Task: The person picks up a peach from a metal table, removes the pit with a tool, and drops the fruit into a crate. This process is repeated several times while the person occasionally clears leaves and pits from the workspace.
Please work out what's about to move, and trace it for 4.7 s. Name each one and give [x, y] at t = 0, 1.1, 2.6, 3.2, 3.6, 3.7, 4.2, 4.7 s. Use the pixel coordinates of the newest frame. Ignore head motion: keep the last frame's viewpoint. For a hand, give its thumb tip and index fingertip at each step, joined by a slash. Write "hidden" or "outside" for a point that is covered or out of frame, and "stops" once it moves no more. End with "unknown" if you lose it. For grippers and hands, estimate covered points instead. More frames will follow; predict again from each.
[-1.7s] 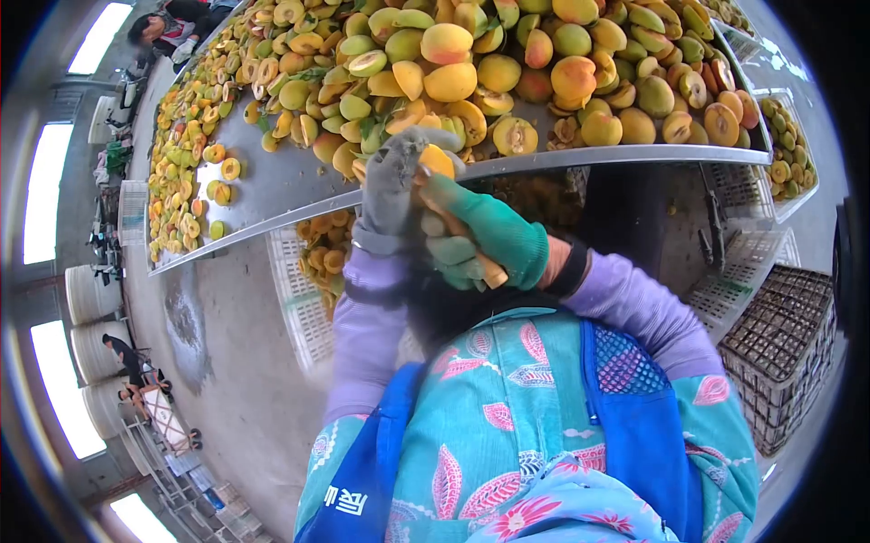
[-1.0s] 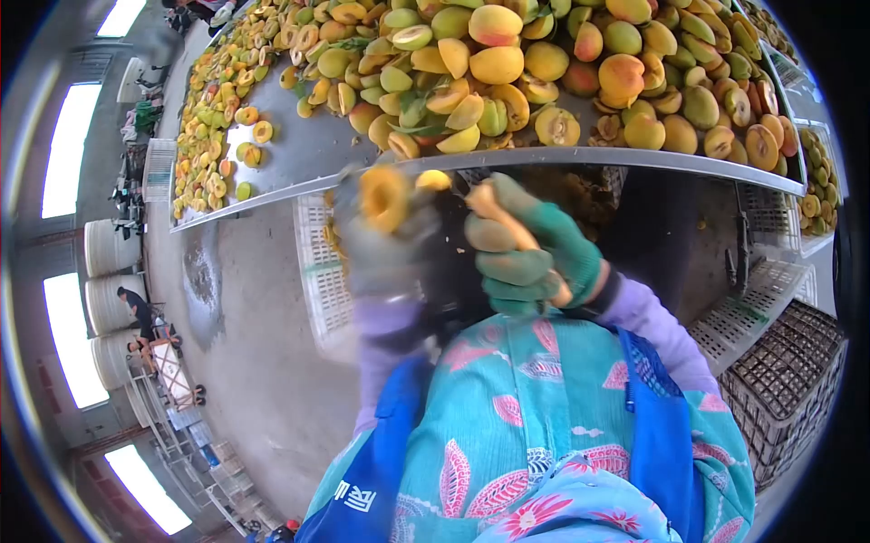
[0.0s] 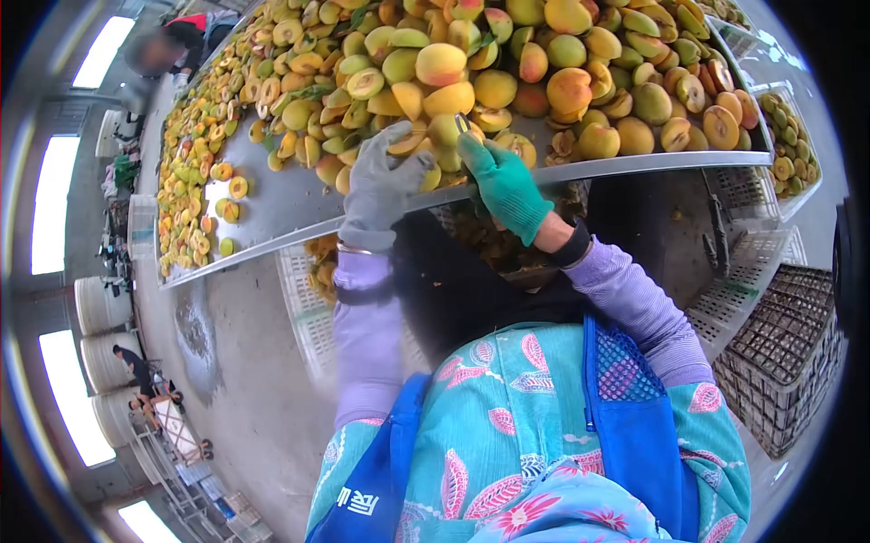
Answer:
wooden-handled pitting tool: [478, 163] [552, 152] [487, 219] [486, 216] [500, 257] [495, 258] [535, 240] [505, 240]
yellow-green peach half: hidden [514, 146] [474, 186] [475, 180] [485, 189] [488, 197] [335, 252] hidden
left hand: [415, 149]/[397, 125] [498, 165]/[494, 146] [445, 159]/[470, 154] [445, 156]/[472, 148] [499, 157]/[502, 184] [502, 159]/[503, 186] [327, 216]/[333, 208] [347, 195]/[338, 163]
right hand: [463, 135]/[461, 163] [552, 102]/[533, 128] [469, 220]/[479, 213] [473, 208]/[472, 214] [480, 195]/[472, 229] [476, 200]/[469, 236] [512, 197]/[515, 236] [486, 195]/[485, 231]

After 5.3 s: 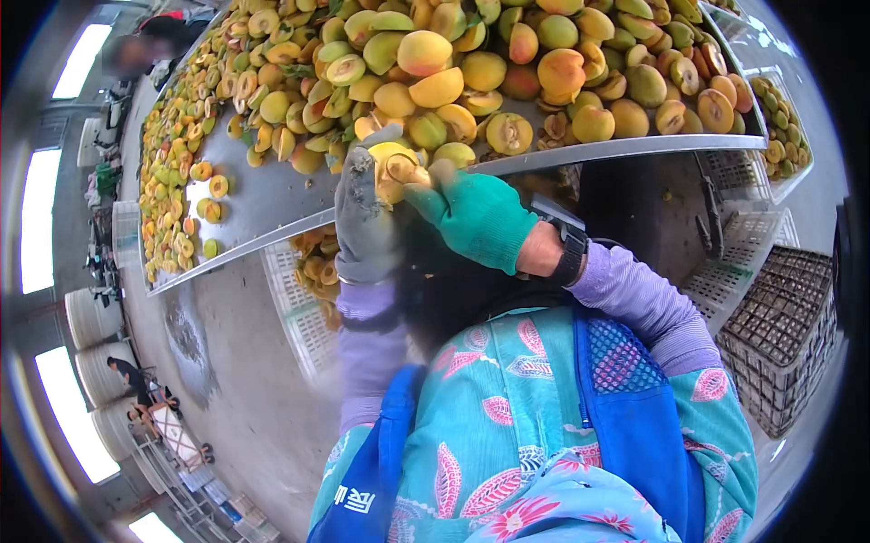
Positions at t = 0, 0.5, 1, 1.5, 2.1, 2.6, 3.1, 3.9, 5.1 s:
wooden-handled pitting tool: [421, 179] [444, 191] [459, 235] [468, 234] [432, 273] [519, 218] [442, 184] [479, 251] [483, 205]
yellow peach half: [391, 170] [426, 163] [447, 151] [443, 155] [387, 208] hidden hidden hidden hidden
orange peach half: [372, 128] [372, 128] [372, 128] [372, 128] [372, 128] [393, 126] [421, 166] [458, 175] hidden
long green leaf: hidden hidden hidden hidden hidden hidden [344, 142] [410, 121] [425, 131]
left hand: [350, 156]/[391, 134] [389, 141]/[420, 134] [437, 114]/[453, 130] [411, 118]/[457, 131] [338, 189]/[397, 180] [392, 135]/[369, 117] [385, 149]/[417, 140] [431, 143]/[454, 151] [359, 190]/[355, 160]
right hand: [416, 193]/[440, 186] [431, 192]/[430, 191] [439, 169]/[432, 209] [443, 170]/[435, 217] [402, 228]/[419, 273] [502, 171]/[494, 210] [434, 194]/[456, 200] [453, 194]/[456, 234] [456, 156]/[455, 190]

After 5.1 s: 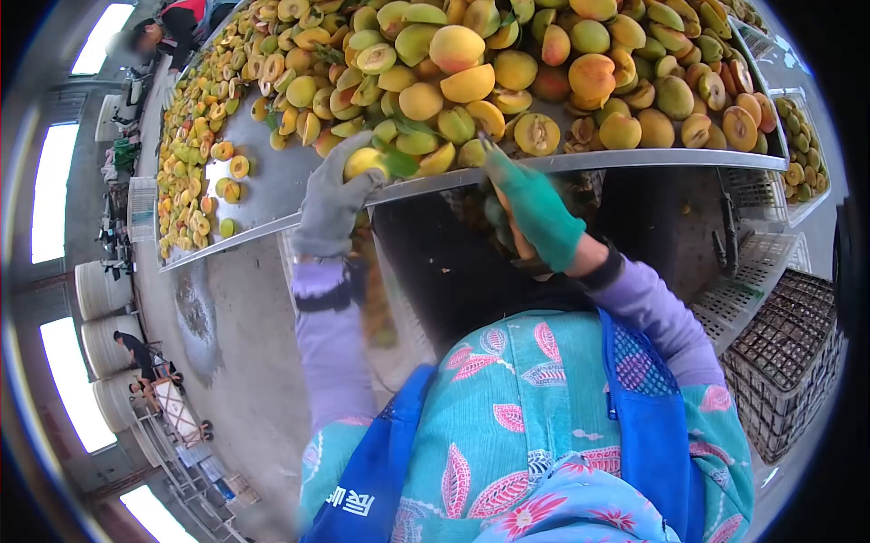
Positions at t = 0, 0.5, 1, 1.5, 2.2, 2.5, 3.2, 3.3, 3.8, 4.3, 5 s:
wooden-handled pitting tool: [508, 204] [483, 189] [471, 213] [470, 214] [489, 239] [503, 236] [482, 244] [528, 238] [554, 210] [469, 176] [468, 188]
yellow-orange peach half: [366, 167] [436, 197] [449, 198] [460, 192] [477, 168] [495, 163] [424, 192] [343, 238] hidden hidden hidden
green-skinned peach half: hidden hidden hidden hidden hidden hidden [388, 136] [388, 136] [403, 91] [456, 158] [445, 174]
left hand: [385, 179]/[382, 149] [399, 159]/[436, 139] [412, 153]/[443, 146] [433, 159]/[462, 159] [469, 124]/[489, 139] [489, 118]/[510, 138] [378, 163]/[396, 160] [339, 201]/[341, 192] [407, 93]/[413, 82] [417, 134]/[451, 123] [393, 143]/[463, 137]
right hand: [485, 152]/[481, 187] [464, 203]/[469, 203] [460, 217]/[470, 223] [459, 212]/[458, 225] [470, 177]/[466, 217] [489, 172]/[483, 217] [469, 190]/[478, 242] [506, 183]/[507, 238] [538, 161]/[521, 193] [463, 178]/[472, 188] [458, 193]/[471, 207]

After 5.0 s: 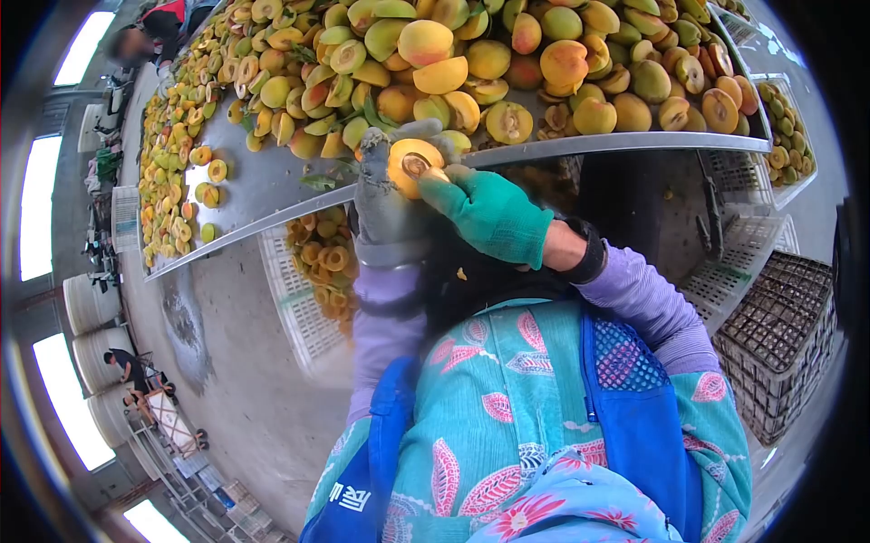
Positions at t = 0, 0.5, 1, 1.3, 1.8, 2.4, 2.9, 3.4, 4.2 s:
wooden-handled pitting tool: [438, 179] [471, 222] [441, 178] [448, 178] [472, 222] [486, 216] [426, 166] [440, 189] [460, 218]
green-skinned peach half: [413, 166] [426, 154] [427, 166] [442, 160] [460, 152] hidden hidden hidden hidden
yellow peach half: hidden hidden hidden hidden hidden hidden [401, 156] [431, 167] [444, 132]
left hand: [360, 137]/[431, 128] [411, 146]/[430, 124] [391, 128]/[426, 137] [414, 114]/[441, 133] [462, 104]/[479, 141] [355, 122]/[345, 108] [395, 144]/[395, 126] [421, 145]/[425, 138] [421, 101]/[448, 110]
right hand: [426, 184]/[442, 198] [443, 167]/[436, 209] [438, 181]/[444, 200] [436, 174]/[430, 198] [453, 157]/[442, 207] [465, 171]/[467, 208] [419, 174]/[440, 183] [431, 196]/[436, 196] [443, 141]/[423, 180]

